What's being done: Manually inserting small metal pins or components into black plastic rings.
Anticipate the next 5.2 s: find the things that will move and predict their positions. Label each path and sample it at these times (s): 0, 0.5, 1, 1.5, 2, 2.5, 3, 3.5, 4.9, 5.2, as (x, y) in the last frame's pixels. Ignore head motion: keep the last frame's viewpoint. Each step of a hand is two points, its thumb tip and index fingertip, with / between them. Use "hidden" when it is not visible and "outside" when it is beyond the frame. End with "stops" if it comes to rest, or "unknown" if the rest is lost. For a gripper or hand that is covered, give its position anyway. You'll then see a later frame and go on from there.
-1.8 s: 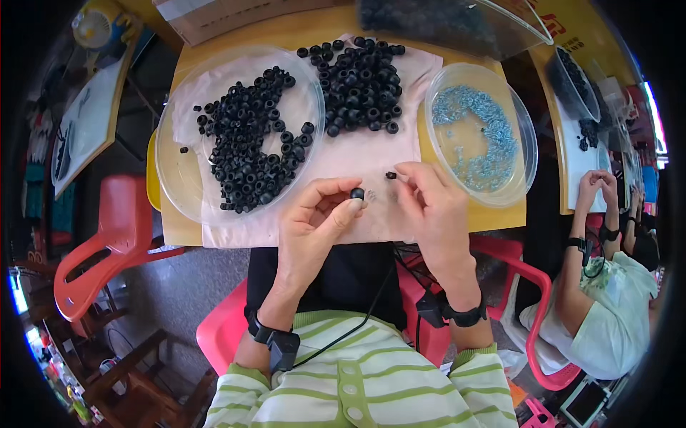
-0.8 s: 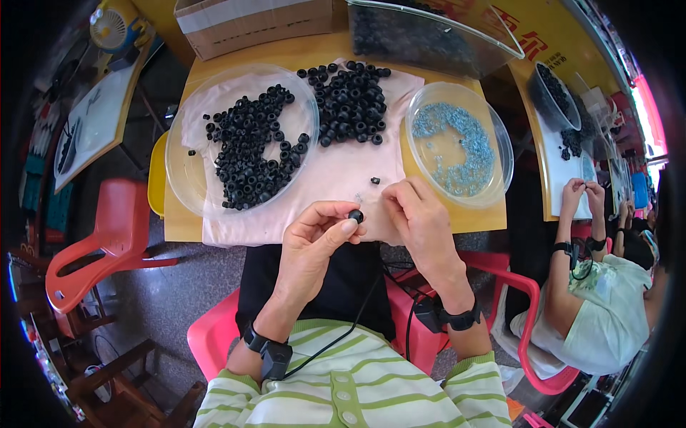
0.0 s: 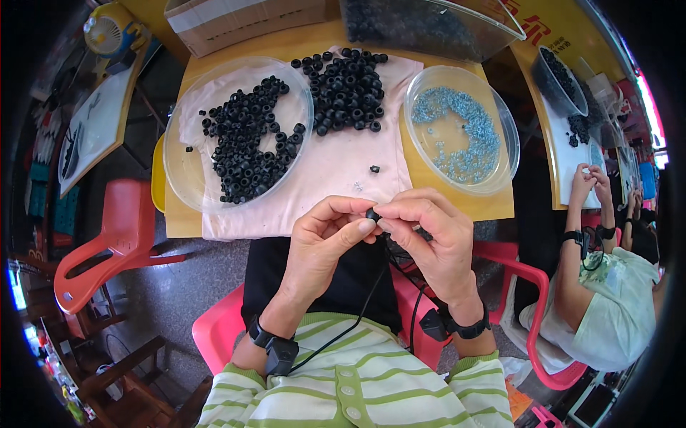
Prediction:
black plastic ring: (372, 215) (374, 232) (349, 200) (352, 195) (364, 210) (363, 209) (376, 215) (359, 182) (364, 193) (368, 194)
small black plastic plug: (374, 169) (374, 169) (376, 170) (368, 187) (372, 203) (369, 200) (366, 187) (363, 175) hidden hidden
small metal spring: (374, 194) (362, 197) (349, 200) (352, 194) hidden hidden hidden hidden hidden hidden
left hand: (367, 223)/(370, 205) (364, 237)/(371, 223) (337, 205)/(346, 194) (342, 201)/(347, 188) (357, 217)/(358, 200) (354, 217)/(356, 206) (364, 227)/(366, 209) (347, 192)/(353, 180) (354, 202)/(354, 189) (358, 203)/(368, 197)
right hand: (387, 223)/(386, 209) (384, 232)/(375, 219) (383, 182)/(384, 165) (376, 198)/(372, 180) (380, 208)/(371, 193) (380, 213)/(377, 191) (385, 221)/(381, 200) (373, 200)/(370, 170) (378, 207)/(368, 168) (380, 206)/(374, 170)

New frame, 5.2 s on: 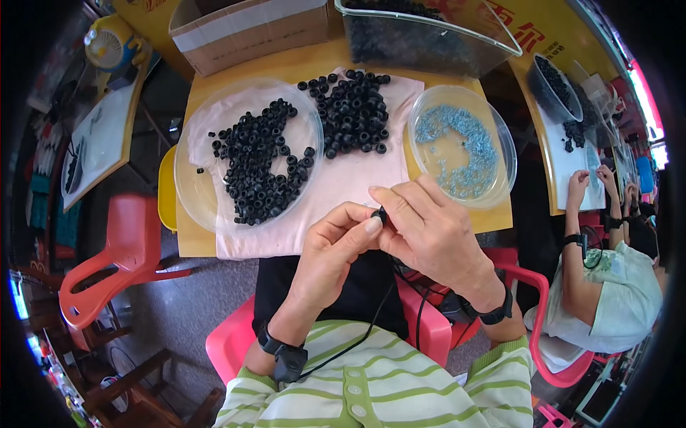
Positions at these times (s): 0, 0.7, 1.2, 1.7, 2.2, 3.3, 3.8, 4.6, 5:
black plastic ring: (378, 215) (376, 230) (349, 230) hidden hidden (355, 224) (364, 230) stops
small black plastic plug: hidden (381, 225) hidden hidden hidden (378, 195) hidden hidden hidden
left hand: (369, 224)/(377, 217) (371, 235)/(383, 231) (346, 228)/(350, 224) (338, 236)/(339, 236) (355, 244)/(361, 242) (352, 230)/(357, 221) (362, 242)/(363, 230) (363, 241)/(369, 227) (361, 236)/(367, 225)
right hand: (389, 225)/(384, 193) (395, 257)/(395, 207) (359, 236)/(374, 219) (348, 247)/(360, 233) (357, 239)/(374, 231) (381, 201)/(392, 200) (309, 147)/(309, 142) (305, 169)/(303, 160) (297, 166)/(295, 163)

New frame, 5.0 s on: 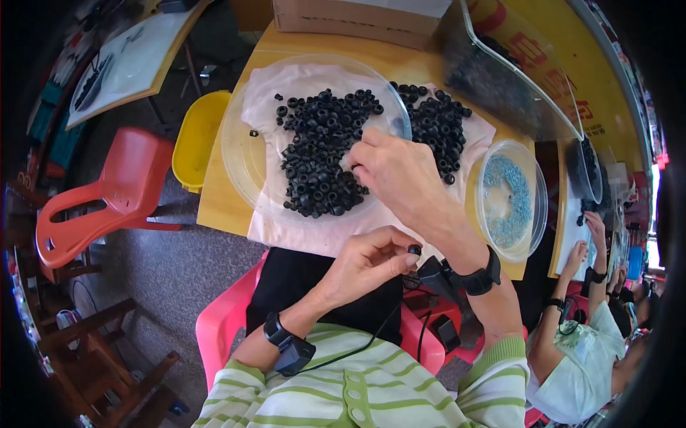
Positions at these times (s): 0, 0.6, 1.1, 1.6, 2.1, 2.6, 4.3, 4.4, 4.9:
black plastic ring: (414, 250) (403, 244) (401, 243) (416, 254) (436, 272) (438, 272) (417, 213) (418, 228) (419, 239)
small black plastic plug: hidden (433, 242) (437, 246) (442, 251) (452, 270) (445, 267) hidden hidden hidden
left hand: (412, 258)/(415, 247) (399, 251)/(404, 241) (397, 250)/(406, 239) (410, 261)/(418, 255) (431, 281)/(435, 272) (435, 278)/(439, 272) (409, 216)/(416, 194) (407, 228)/(418, 209) (416, 246)/(420, 225)
right hand: (365, 167)/(364, 164) (438, 251)/(444, 244) (434, 253)/(436, 243) (445, 259)/(447, 249) (457, 275)/(453, 263) (439, 286)/(456, 266) (444, 230)/(447, 219) (438, 242)/(443, 230) (438, 252)/(448, 251)

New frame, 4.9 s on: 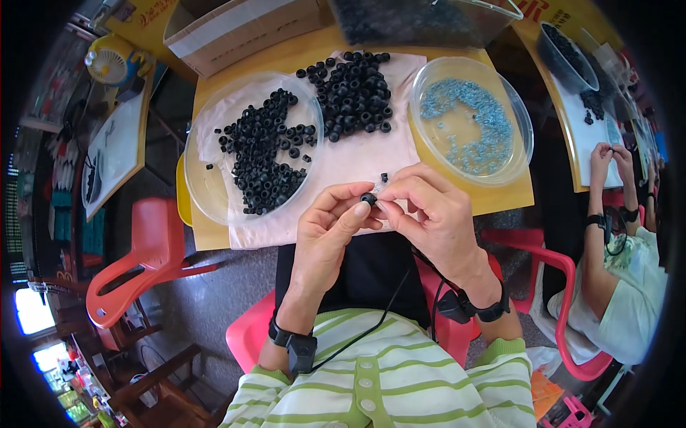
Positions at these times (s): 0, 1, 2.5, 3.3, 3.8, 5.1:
black plastic ring: (368, 199) (356, 198) (371, 204) (375, 206) (385, 226) (384, 192)
small black plastic plug: hidden (375, 154) (375, 154) (380, 198) (390, 220) (381, 186)
left hand: (362, 206)/(366, 185) (354, 205)/(355, 190) (365, 208)/(366, 196) (368, 213)/(371, 200) (376, 234)/(381, 220) (373, 198)/(381, 189)
right hand: (389, 205)/(395, 200) (389, 184)/(393, 182) (390, 166)/(389, 156) (393, 204)/(389, 187) (405, 223)/(398, 211) (393, 206)/(389, 179)

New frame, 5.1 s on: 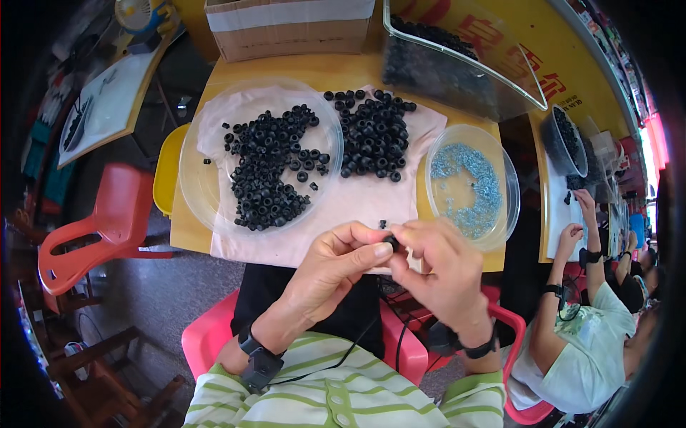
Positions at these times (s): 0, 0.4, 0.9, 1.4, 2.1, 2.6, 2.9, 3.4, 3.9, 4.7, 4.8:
small black plastic plug: (383, 224) (383, 224) (383, 224) (383, 224) (383, 224) (383, 224) (383, 224) (383, 224) (383, 224) (390, 238) (391, 244)
black plastic ring: hidden hidden (303, 180) (354, 232) (352, 232) (357, 246) (367, 253) (369, 257) (369, 249) (372, 249) (377, 252)
small metal spring: hidden hidden hidden hidden hidden (446, 203) (379, 256) (374, 253) (370, 249) (372, 249) (377, 251)
left hand: (379, 247)/(387, 239) (293, 179)/(295, 169) (301, 187)/(297, 174) (347, 243)/(350, 228) (346, 241)/(353, 225) (354, 251)/(359, 231) (360, 261)/(364, 242) (361, 261)/(366, 248) (359, 251)/(365, 242) (364, 254)/(368, 243) (370, 257)/(372, 247)
right hand: (394, 257)/(401, 235) (495, 59)/(504, 57) (453, 177)/(455, 169) (459, 219)/(461, 214) (450, 200)/(453, 199) (452, 209)/(455, 204) (387, 264)/(391, 252) (382, 269)/(385, 256) (396, 240)/(392, 233) (393, 245)/(395, 233) (397, 252)/(396, 239)

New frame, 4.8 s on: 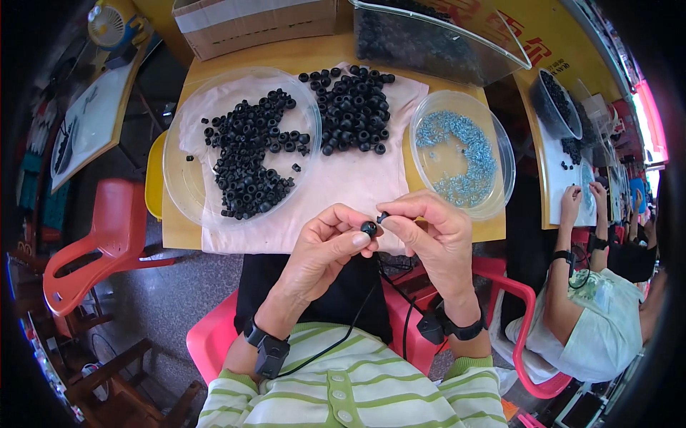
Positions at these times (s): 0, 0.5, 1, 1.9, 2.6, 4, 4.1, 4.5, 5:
small black plastic plug: (382, 217) (387, 232) (391, 235) (395, 230) hidden hidden hidden hidden hidden
black plastic ring: (369, 228) (379, 237) (384, 240) (391, 236) (472, 39) hidden hidden hidden hidden
left hand: (362, 234)/(364, 223) (375, 245)/(374, 231) (373, 246)/(372, 239) (379, 244)/(377, 236) (300, 165)/(299, 154) (371, 226)/(371, 210) (370, 226)/(369, 210) (357, 223)/(362, 208) (365, 233)/(370, 211)
right hand: (389, 224)/(387, 211) (393, 240)/(394, 225) (396, 254)/(399, 228) (400, 252)/(406, 228) (471, 52)/(477, 42) (446, 178)/(451, 176) (446, 178)/(451, 174) (454, 174)/(456, 168) (391, 227)/(392, 216)

